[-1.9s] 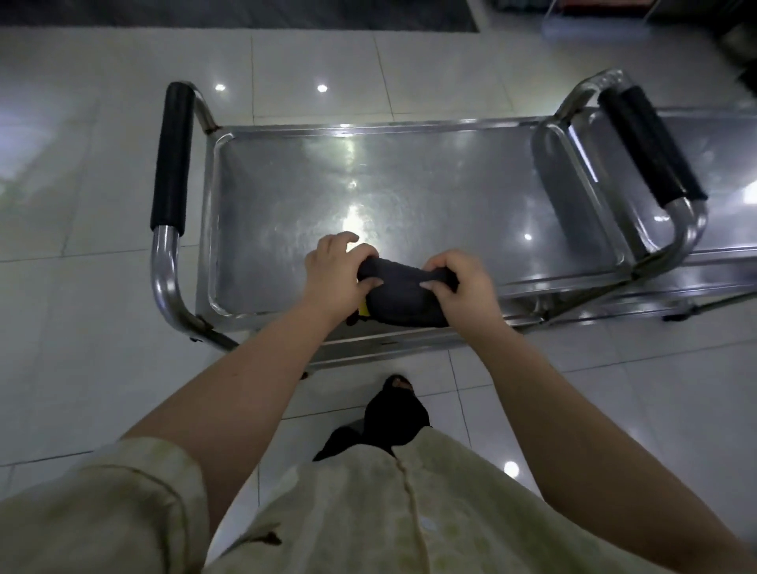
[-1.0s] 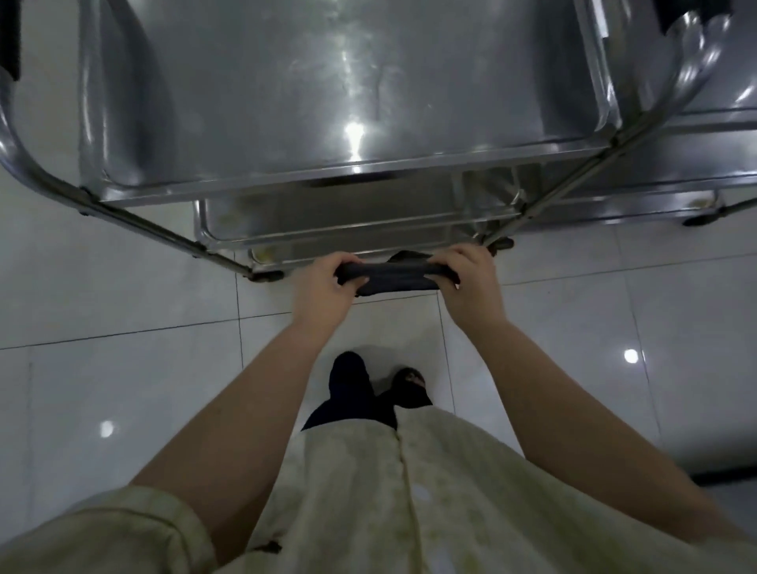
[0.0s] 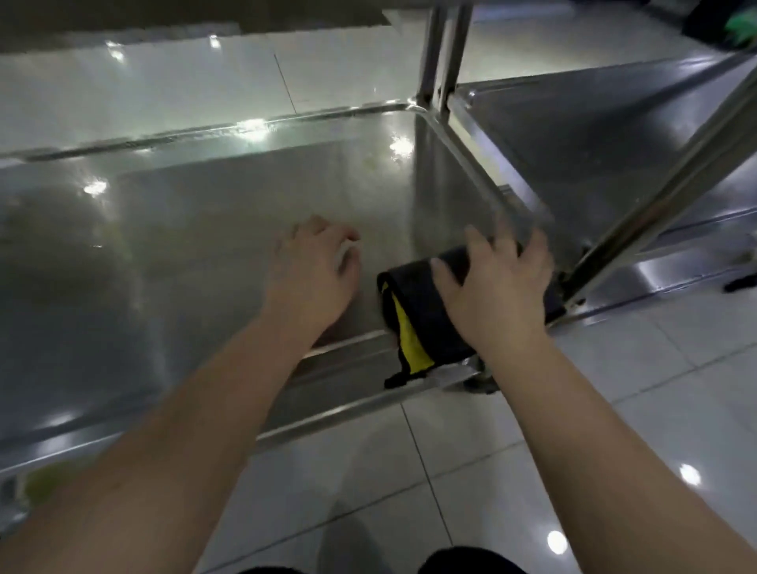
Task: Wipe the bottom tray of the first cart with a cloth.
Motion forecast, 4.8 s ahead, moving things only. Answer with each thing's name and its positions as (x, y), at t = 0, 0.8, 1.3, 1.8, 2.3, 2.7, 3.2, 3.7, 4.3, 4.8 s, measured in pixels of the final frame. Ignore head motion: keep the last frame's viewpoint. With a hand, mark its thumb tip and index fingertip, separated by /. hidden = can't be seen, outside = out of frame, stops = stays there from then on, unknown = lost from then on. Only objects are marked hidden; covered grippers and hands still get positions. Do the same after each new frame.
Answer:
dark grey and yellow cloth: (455, 308) (449, 245) (407, 233) (447, 209) (453, 178) (302, 206) (317, 186) (430, 155) (447, 171) (232, 299)
left hand: (351, 248)/(351, 235) (283, 225)/(282, 199) (263, 221)/(274, 203) (256, 218)/(254, 186) (245, 210)/(239, 180) (240, 211)/(225, 180) (243, 212)/(229, 181) (244, 212)/(223, 185) (240, 212)/(221, 186) (161, 232)/(167, 187)
right hand: (433, 261)/(472, 228) (383, 241)/(421, 197) (353, 235)/(359, 195) (380, 202)/(408, 170) (405, 177)/(419, 150) (249, 214)/(244, 185) (263, 184)/(260, 161) (382, 149)/(391, 134) (405, 164)/(415, 145) (153, 301)/(154, 266)

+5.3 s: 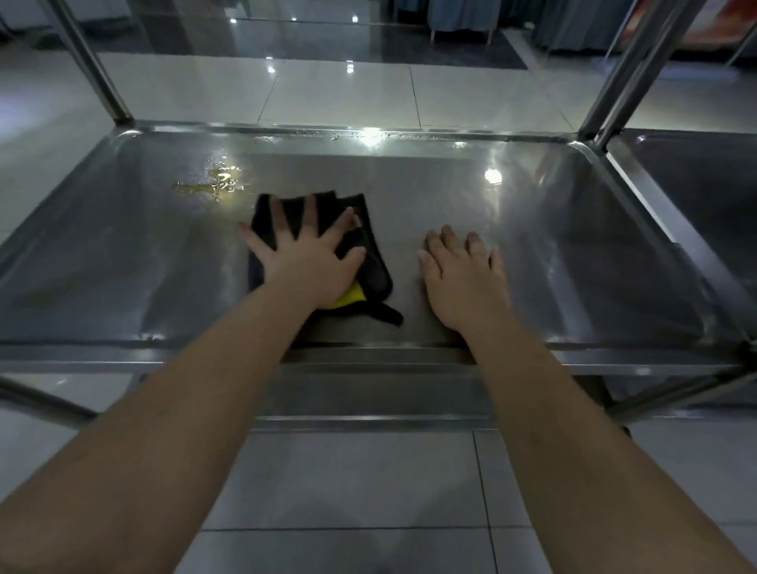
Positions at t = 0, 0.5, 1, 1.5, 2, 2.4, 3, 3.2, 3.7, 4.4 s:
dark grey and yellow cloth: (317, 253) (413, 235) (367, 230) (367, 196) (381, 198) (226, 202) (354, 237) (332, 236) (130, 259) (69, 267)
left hand: (361, 246)/(349, 209) (450, 270)/(467, 213) (416, 232)/(402, 187) (409, 201)/(405, 172) (426, 202)/(422, 174) (274, 200)/(261, 172) (402, 243)/(397, 207) (381, 241)/(374, 205) (184, 254)/(176, 219) (130, 262)/(119, 223)
right hand: (426, 251)/(432, 227) (455, 235)/(466, 214) (423, 214)/(440, 188) (447, 217)/(447, 191) (445, 218)/(446, 191) (445, 218)/(446, 191) (444, 218)/(445, 193) (425, 226)/(430, 201) (392, 242)/(394, 216) (224, 247)/(238, 218)

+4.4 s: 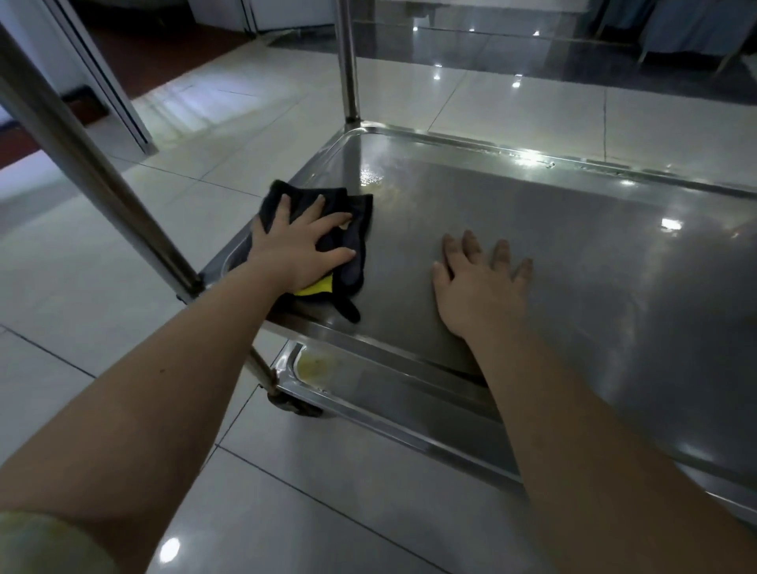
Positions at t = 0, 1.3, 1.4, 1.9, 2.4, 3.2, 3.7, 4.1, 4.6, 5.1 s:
dark grey and yellow cloth: (307, 243) (351, 239) (407, 236) (395, 201) (486, 209) (373, 211) (310, 264) (411, 198) (441, 280) (519, 224)
left hand: (354, 251)/(349, 213) (404, 248)/(398, 210) (461, 249)/(457, 212) (439, 213)/(428, 179) (539, 223)/(528, 189) (420, 219)/(406, 187) (353, 281)/(356, 233) (458, 211)/(451, 181) (491, 307)/(495, 255) (579, 243)/(563, 203)
right hand: (438, 259)/(451, 232) (505, 263)/(531, 231) (532, 256)/(555, 225) (546, 262)/(560, 232) (558, 263)/(572, 231) (557, 266)/(565, 240) (551, 271)/(558, 244) (546, 270)/(558, 242) (552, 265)/(560, 236) (586, 272)/(601, 246)

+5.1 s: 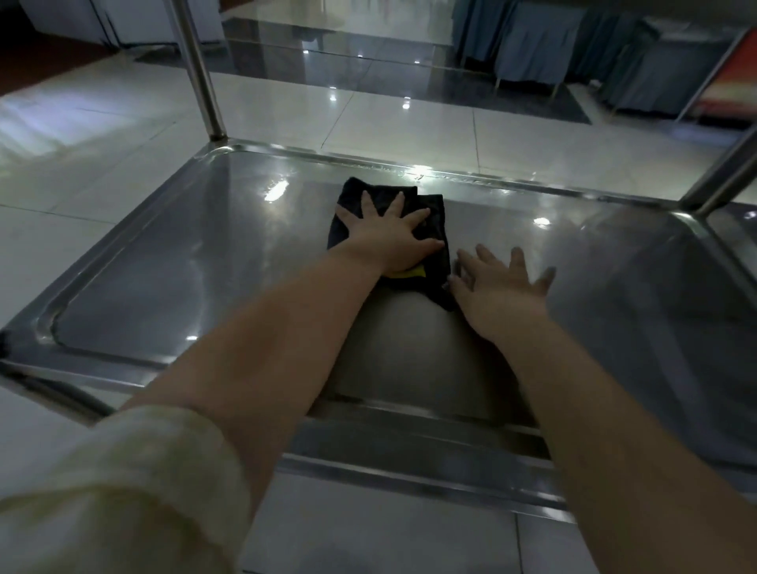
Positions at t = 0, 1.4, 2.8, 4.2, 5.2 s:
dark grey and yellow cloth: (390, 232) (558, 260) (648, 334) (623, 408) hidden
left hand: (442, 245)/(426, 209) (625, 280)/(595, 241) (543, 274)/(543, 245) (583, 329)/(575, 309) unknown
right hand: (449, 271)/(461, 246) (695, 339)/(687, 309) (597, 332)/(596, 286) (657, 363)/(670, 326) unknown

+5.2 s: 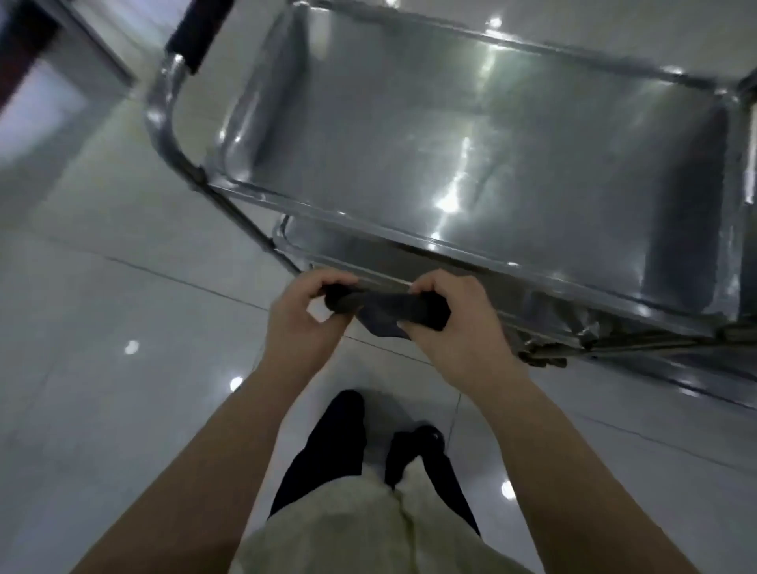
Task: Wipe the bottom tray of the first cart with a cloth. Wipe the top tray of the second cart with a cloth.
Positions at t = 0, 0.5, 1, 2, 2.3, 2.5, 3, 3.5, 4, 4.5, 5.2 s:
dark grey and yellow cloth: (386, 308) outside outside outside outside outside outside outside outside (420, 47) (366, 143)
left hand: (351, 309)/(355, 281) outside outside outside outside outside outside outside outside (434, 55)/(431, 62) (439, 182)/(435, 199)
right hand: (402, 325)/(408, 307) outside outside outside outside outside outside outside outside (399, 41)/(400, 47) (383, 151)/(363, 164)

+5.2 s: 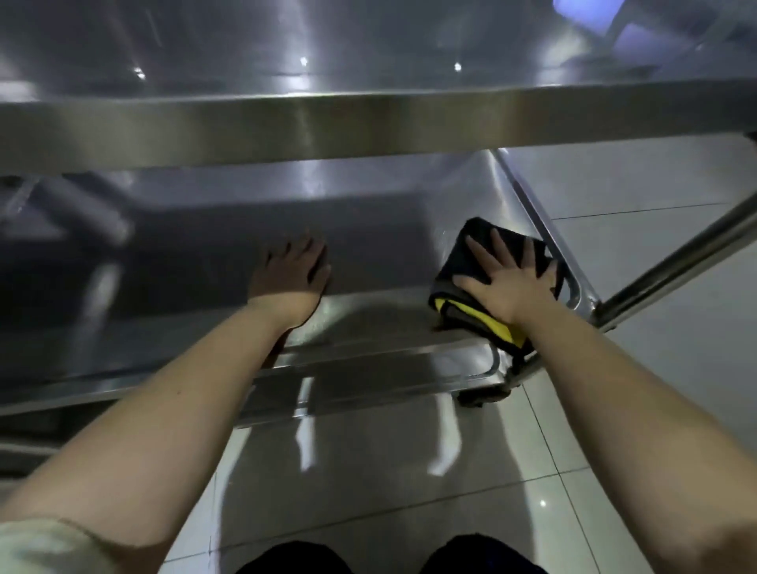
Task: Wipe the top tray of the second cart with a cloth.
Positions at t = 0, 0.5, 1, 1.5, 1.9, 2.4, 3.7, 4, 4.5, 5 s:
dark grey and yellow cloth: (494, 282) (439, 273) (362, 288) (487, 279) (474, 296) (357, 318) (153, 310) (238, 302) (42, 312) (231, 267)
left hand: (326, 267)/(321, 239) (314, 264)/(319, 240) (310, 265)/(314, 237) (323, 267)/(321, 238) (313, 263)/(312, 243) (302, 255)/(307, 226) (200, 298)/(179, 258) (288, 298)/(274, 254) (93, 295)/(57, 263) (269, 263)/(248, 224)
right hand: (455, 277)/(468, 240) (404, 274)/(407, 233) (324, 293)/(318, 253) (448, 271)/(446, 238) (439, 298)/(436, 255) (305, 323)/(308, 276) (272, 281)/(276, 250) (281, 263)/(291, 227) (285, 281)/(300, 247) (298, 279)/(303, 247)

